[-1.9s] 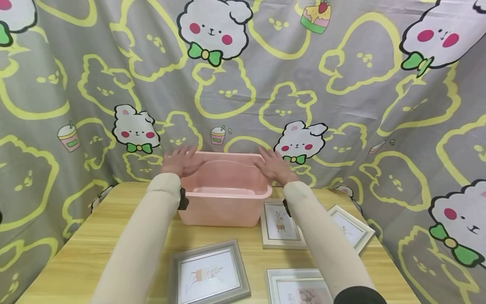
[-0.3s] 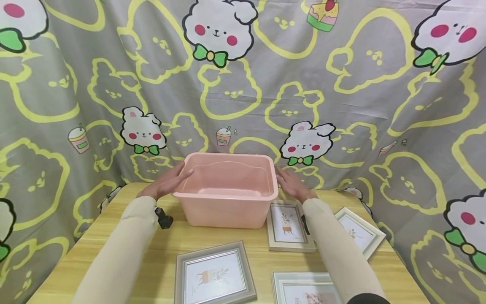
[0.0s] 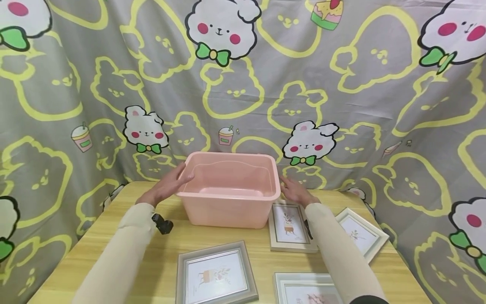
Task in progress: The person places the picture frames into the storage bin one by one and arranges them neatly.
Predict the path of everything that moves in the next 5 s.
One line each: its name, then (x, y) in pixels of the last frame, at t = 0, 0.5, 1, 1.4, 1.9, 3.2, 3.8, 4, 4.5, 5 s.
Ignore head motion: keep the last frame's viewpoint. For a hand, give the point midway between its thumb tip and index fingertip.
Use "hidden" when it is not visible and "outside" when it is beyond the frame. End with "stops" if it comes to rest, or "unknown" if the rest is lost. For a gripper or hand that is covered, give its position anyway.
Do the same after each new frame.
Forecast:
cream wooden picture frame with plant print: (292, 227) (292, 227) (292, 227) (292, 227) (291, 226) (293, 222) (294, 220) (294, 218) (297, 215) (297, 213)
left hand: (189, 168) (186, 173) (185, 177) (185, 182) (184, 184) (182, 186) stops
right hand: (279, 180) (278, 188) (280, 195) (281, 203) (282, 204) (287, 198) (290, 193) (291, 191) (295, 188) (295, 186)

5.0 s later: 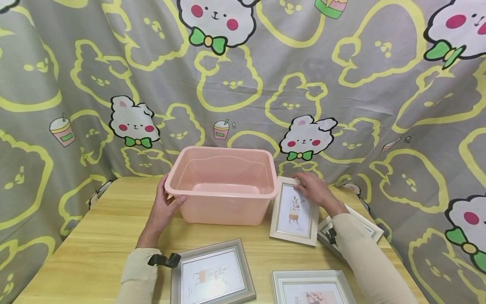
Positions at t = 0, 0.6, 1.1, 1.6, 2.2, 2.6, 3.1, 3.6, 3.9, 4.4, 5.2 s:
cream wooden picture frame with plant print: (295, 211) (296, 209) (296, 207) (295, 203) (295, 198) (296, 197) (295, 198) (295, 198) (296, 198) stops
right hand: (293, 183) (295, 181) (297, 180) (296, 178) (297, 176) (297, 177) (296, 178) (297, 176) (296, 176) (297, 176) (302, 173)

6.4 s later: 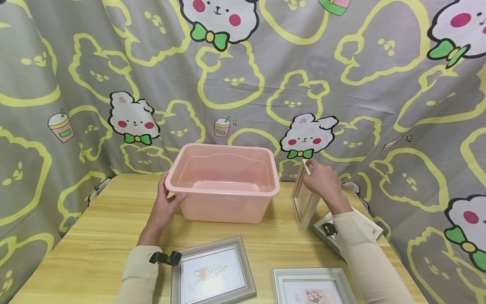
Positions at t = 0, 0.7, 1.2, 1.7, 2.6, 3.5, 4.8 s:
cream wooden picture frame with plant print: (305, 195) (305, 189) (307, 175) (307, 161) (299, 139) (286, 150) (270, 165)
right hand: (311, 170) (311, 160) (314, 147) (319, 132) (318, 108) (303, 123) (281, 141)

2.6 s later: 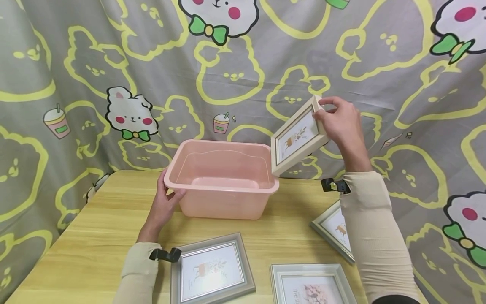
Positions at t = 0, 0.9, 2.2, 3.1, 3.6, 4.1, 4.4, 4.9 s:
cream wooden picture frame with plant print: (299, 136) (286, 147) (270, 162) (265, 168) stops
right hand: (319, 105) (303, 120) (280, 138) (270, 150) (268, 155) stops

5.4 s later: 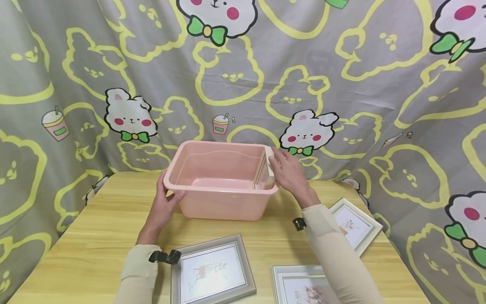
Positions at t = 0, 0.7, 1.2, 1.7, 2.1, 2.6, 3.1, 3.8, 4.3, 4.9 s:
right hand: (273, 152) (290, 165) (305, 178) (314, 186) unknown

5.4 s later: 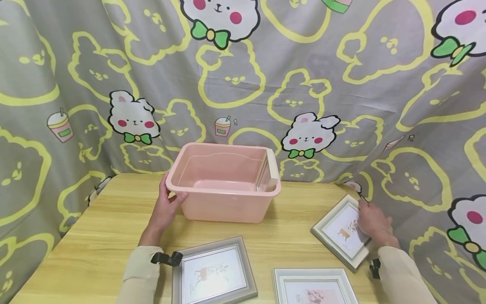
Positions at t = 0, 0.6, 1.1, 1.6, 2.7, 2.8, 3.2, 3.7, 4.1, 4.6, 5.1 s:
pale green-white picture frame with plant print: (348, 231) (348, 229) (347, 227) (346, 226) (344, 226) stops
right hand: (365, 210) (366, 202) (364, 197) (364, 196) (357, 197) (357, 197) (354, 198) (351, 200) stops

